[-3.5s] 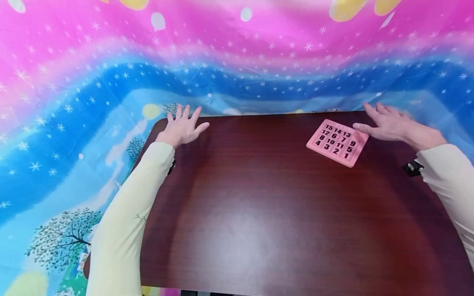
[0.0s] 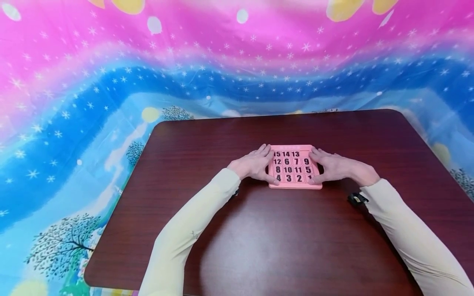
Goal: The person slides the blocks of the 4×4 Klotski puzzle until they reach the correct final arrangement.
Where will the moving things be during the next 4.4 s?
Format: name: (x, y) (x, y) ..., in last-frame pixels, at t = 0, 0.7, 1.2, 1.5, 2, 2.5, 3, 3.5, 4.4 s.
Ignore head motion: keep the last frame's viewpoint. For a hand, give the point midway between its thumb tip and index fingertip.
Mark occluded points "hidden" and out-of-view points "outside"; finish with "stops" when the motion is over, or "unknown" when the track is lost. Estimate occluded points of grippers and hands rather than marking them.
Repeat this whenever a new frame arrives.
pink sliding number puzzle: (293, 167) (287, 173) (279, 182) (277, 186) stops
left hand: (279, 166) (272, 176) (263, 186) (261, 190) stops
right hand: (310, 166) (304, 174) unknown

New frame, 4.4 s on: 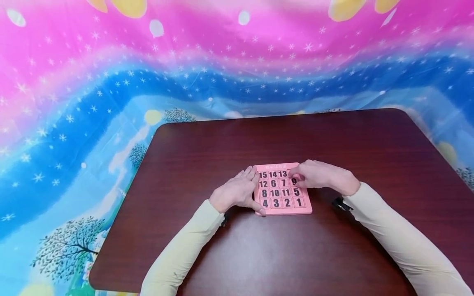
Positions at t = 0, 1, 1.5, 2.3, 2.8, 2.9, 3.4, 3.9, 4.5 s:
right hand: (295, 183) (300, 177) (300, 181) (301, 194) (299, 194) (299, 195) (298, 190) (298, 189) (310, 207)

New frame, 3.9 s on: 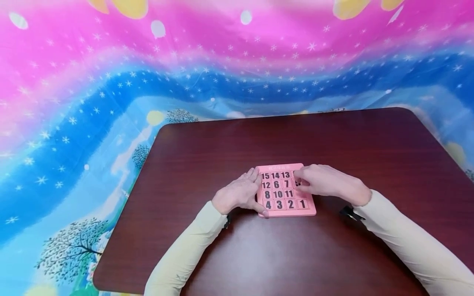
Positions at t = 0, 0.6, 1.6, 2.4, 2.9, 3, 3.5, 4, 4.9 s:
right hand: (301, 190) (314, 209) (312, 221) (305, 211) (297, 223) (297, 224) (297, 223) (298, 223) (303, 221)

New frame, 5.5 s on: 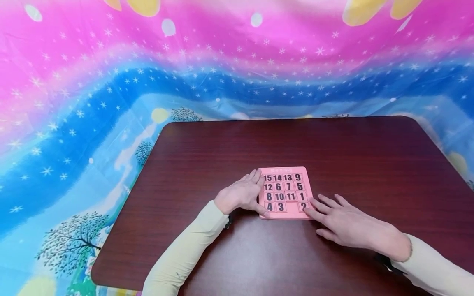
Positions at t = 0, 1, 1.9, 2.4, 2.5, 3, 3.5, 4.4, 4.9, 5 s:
right hand: (314, 221) (283, 225) (296, 225) (295, 224) (292, 224) (277, 224) (278, 224) (290, 221) (278, 209) (278, 209)

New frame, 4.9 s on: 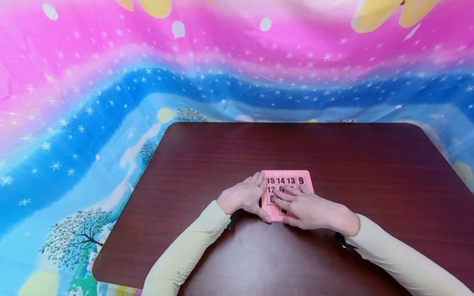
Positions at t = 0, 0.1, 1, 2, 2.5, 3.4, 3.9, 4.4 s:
right hand: (281, 211) (281, 212) (282, 215) (281, 222) (279, 217) (276, 201) (277, 206) (277, 212)

